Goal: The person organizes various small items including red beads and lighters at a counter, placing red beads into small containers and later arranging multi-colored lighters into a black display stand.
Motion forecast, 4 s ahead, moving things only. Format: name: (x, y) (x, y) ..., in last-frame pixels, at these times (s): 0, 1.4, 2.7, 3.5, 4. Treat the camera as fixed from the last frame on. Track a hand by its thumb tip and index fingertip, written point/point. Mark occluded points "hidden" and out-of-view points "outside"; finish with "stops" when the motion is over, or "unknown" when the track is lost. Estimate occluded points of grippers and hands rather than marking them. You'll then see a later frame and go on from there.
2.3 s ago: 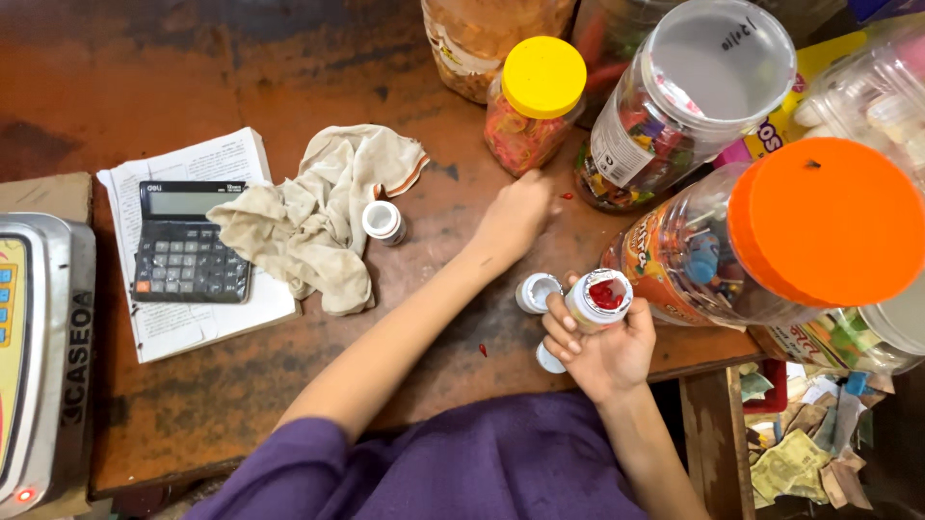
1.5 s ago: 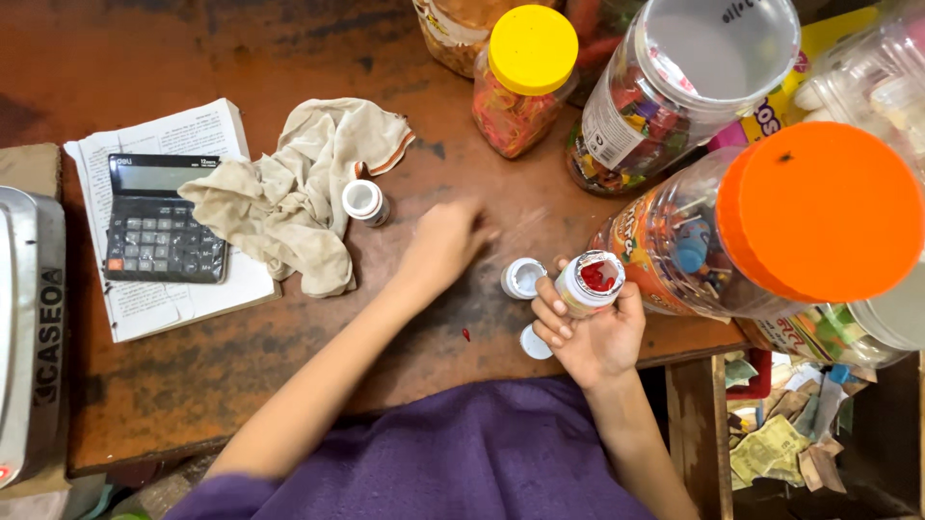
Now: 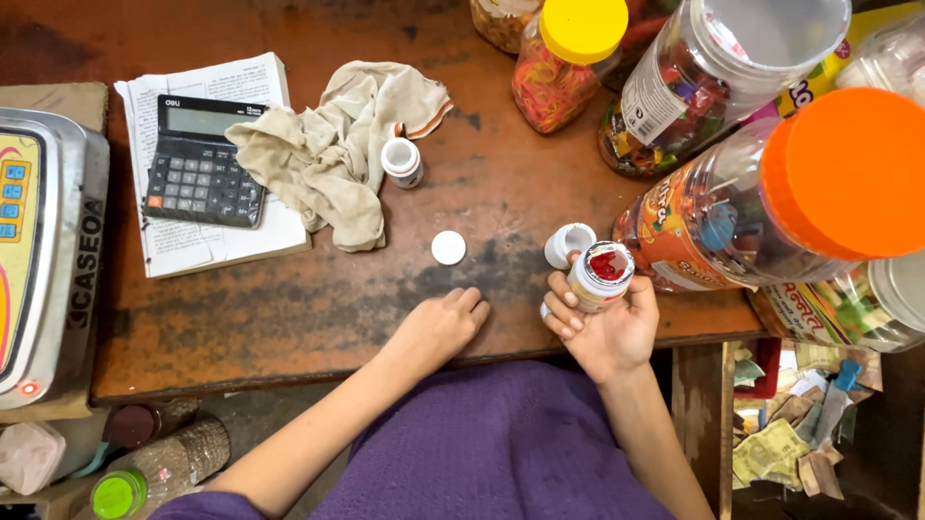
white bottle with red and yellow label: (598, 277) (548, 295) (571, 287) (685, 321) (571, 278)
white bottle cap: (546, 311) hidden hidden (561, 318) (505, 240)
left hand: (467, 325)/(473, 314) (522, 345)/(538, 287) (566, 300)/(553, 273) (547, 338)/(578, 328) (509, 275)/(507, 231)
right hand: (626, 270)/(571, 260) (576, 267)/(514, 262) (597, 277)/(553, 267) (722, 294)/(651, 299) (614, 267)/(563, 249)

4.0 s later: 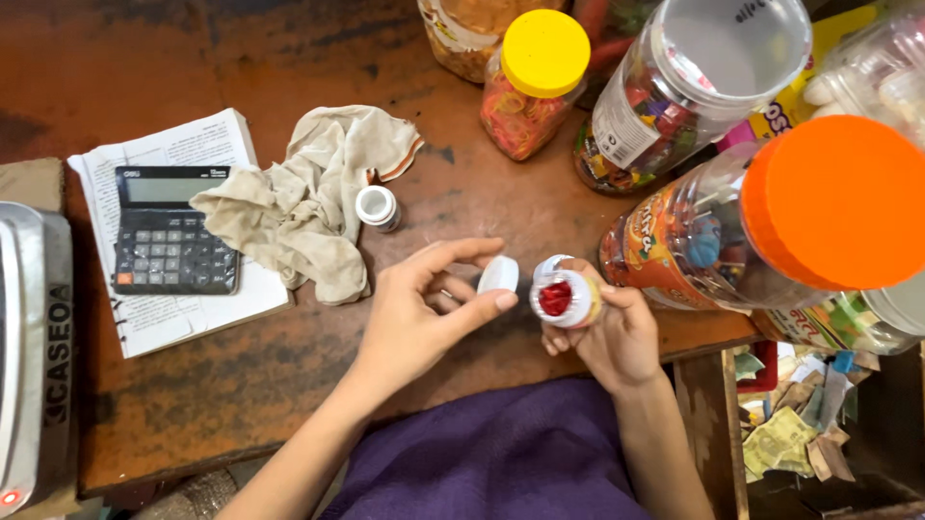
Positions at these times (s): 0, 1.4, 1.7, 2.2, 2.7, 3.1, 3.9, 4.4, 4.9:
white bottle with red and yellow label: (567, 299) (522, 296) (514, 299) (504, 299) (511, 313) (550, 386) outside outside outside
white bottle cap: (499, 277) (479, 290) (474, 294) (476, 275) (488, 291) (531, 350) (651, 507) outside outside
left hand: (506, 308)/(499, 263) (495, 291)/(477, 271) (493, 294)/(490, 269) (490, 266)/(465, 268) (505, 289)/(464, 283) (529, 337)/(516, 309) outside/(724, 482) outside/(743, 495) outside/(826, 471)
right hand: (607, 285)/(556, 270) (548, 300)/(526, 270) (552, 285)/(513, 279) (531, 280)/(484, 302) (519, 280)/(514, 351) (562, 370)/(504, 411) (670, 460)/(595, 447) outside/(635, 508) outside

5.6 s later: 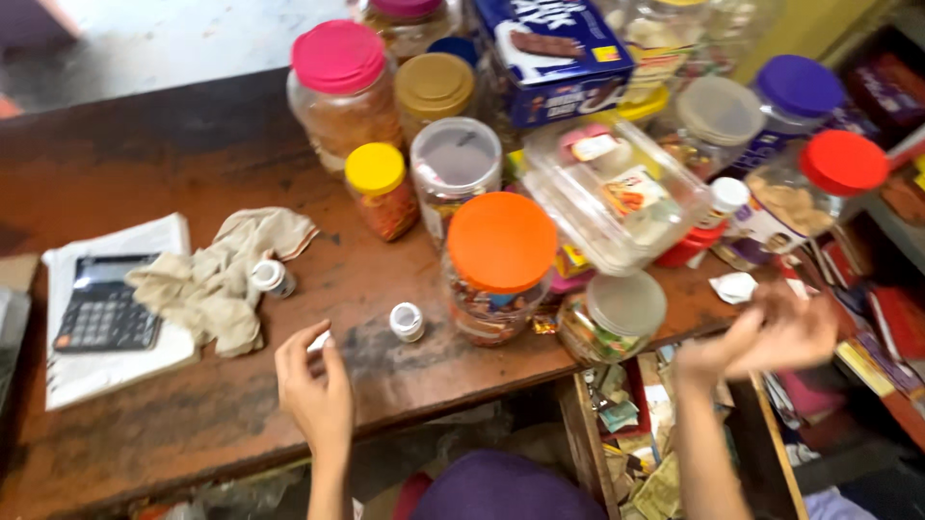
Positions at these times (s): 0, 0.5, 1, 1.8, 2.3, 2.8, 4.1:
white bottle with blue label: (273, 279) (273, 279) (259, 263) (240, 361) (252, 331) (262, 315) (270, 310)
white bottle cap: (318, 339) (310, 327) (278, 330) (186, 339) (224, 303) (238, 298) (270, 294)
left hand: (325, 341)/(322, 327) (324, 338)/(312, 309) (278, 278)/(267, 248) (158, 362)/(187, 313) (208, 300)/(259, 255) (187, 325)/(226, 270) (215, 319)/(237, 243)
right hand: (754, 305)/(809, 305) (379, 347)/(399, 293) (285, 337)/(294, 284) (233, 385)/(221, 372) (241, 347)/(229, 356) (236, 349)/(240, 314) (236, 342)/(240, 306)

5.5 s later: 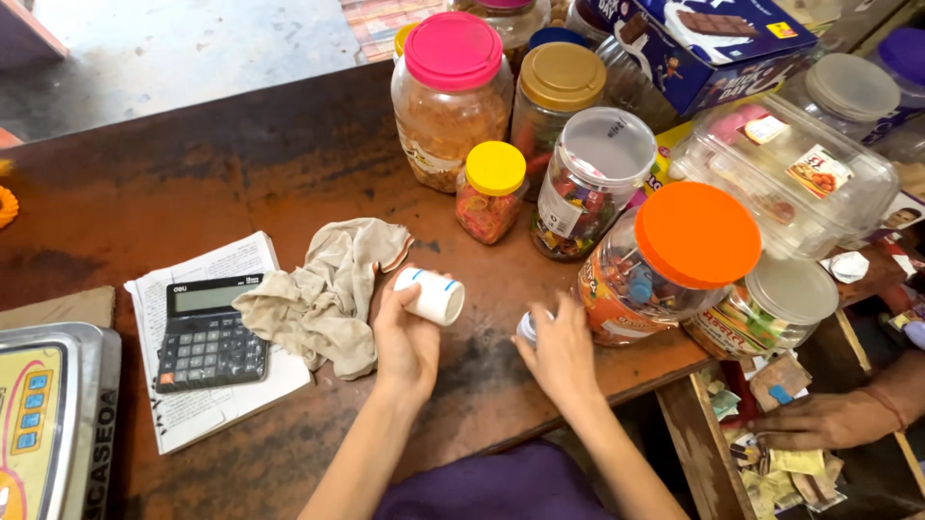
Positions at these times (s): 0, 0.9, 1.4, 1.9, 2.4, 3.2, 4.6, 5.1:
white bottle with blue label: (431, 296) (678, 315) outside outside outside outside (896, 240) (891, 243)
white bottle cap: (406, 286) (678, 290) outside outside outside outside (898, 239) (893, 242)
small open white bottle: (532, 326) (714, 351) outside outside outside outside (888, 257) (888, 265)
left hand: (404, 286)/(413, 269) (673, 329)/(643, 247) outside outside outside outside (880, 243)/(877, 238) (866, 256)/(855, 248)
right hand: (516, 337)/(537, 300) (667, 345)/(674, 283) outside outside outside outside (860, 261)/(880, 236) (852, 270)/(894, 239)

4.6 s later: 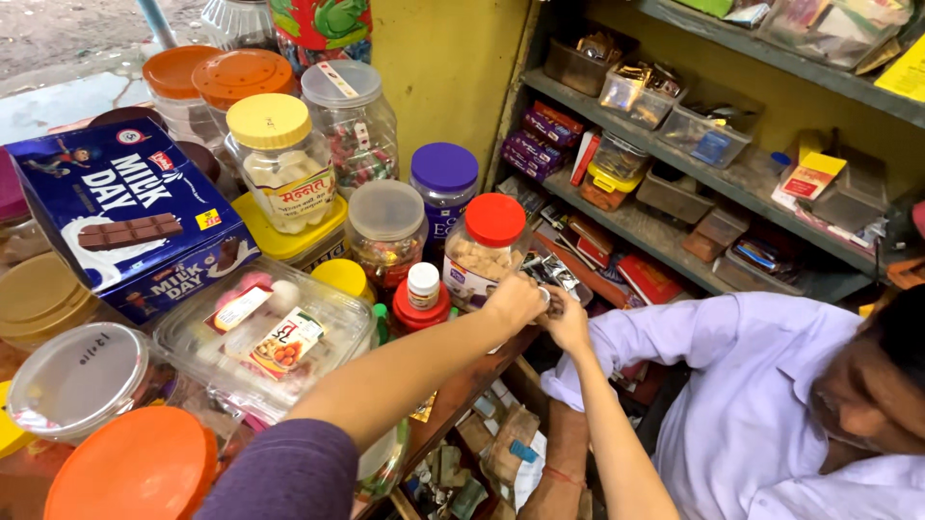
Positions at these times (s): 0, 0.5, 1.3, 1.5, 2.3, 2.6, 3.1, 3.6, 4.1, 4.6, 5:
white bottle with blue label: (538, 299) (540, 300) (514, 322) stops
white bottle cap: (542, 296) (544, 296) (517, 313) (517, 313) (517, 313) (517, 313) (517, 313) hidden hidden hidden hidden
jar with grey lid and green label: (379, 462) (367, 456) (348, 445) (343, 442) (415, 384) (413, 381) (394, 404) (394, 404) hidden hidden hidden
clear jar with magenta lid: (26, 212) (26, 212) (26, 212) (26, 212) (26, 212) (26, 212) (26, 212) (26, 212) (26, 212) (13, 214) outside
left hand: (531, 304)/(530, 299) (531, 315)/(523, 309) outside/(388, 478) outside outside outside outside outside outside outside outside
right hand: (535, 317)/(541, 289) (531, 328)/(548, 291) (386, 487)/(434, 408) (357, 475)/(396, 404) (440, 422)/(446, 347) (439, 417)/(455, 363) outside outside outside outside/(49, 138) outside/(23, 143)

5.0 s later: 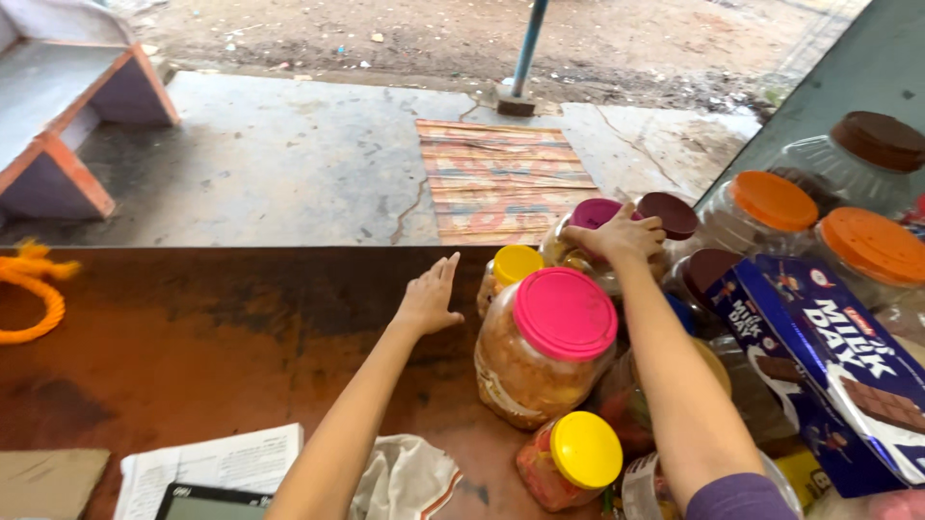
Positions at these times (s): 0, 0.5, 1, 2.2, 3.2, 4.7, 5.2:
yellow-lidded jar of orange sweets with red label: (507, 283) (513, 283) (404, 294) (644, 425) outside outside outside
clear jar with magenta lid: (590, 246) (600, 247) (619, 255) hidden hidden hidden hidden
left hand: (470, 317)/(453, 251) (506, 311)/(495, 260) (408, 301)/(375, 273) (653, 428)/(601, 329) (589, 496)/(664, 462) outside/(597, 466) outside/(611, 494)
right hand: (562, 236)/(636, 207) (565, 223)/(644, 222) (533, 198)/(569, 240) (669, 327)/(673, 286) outside/(764, 403) outside outside

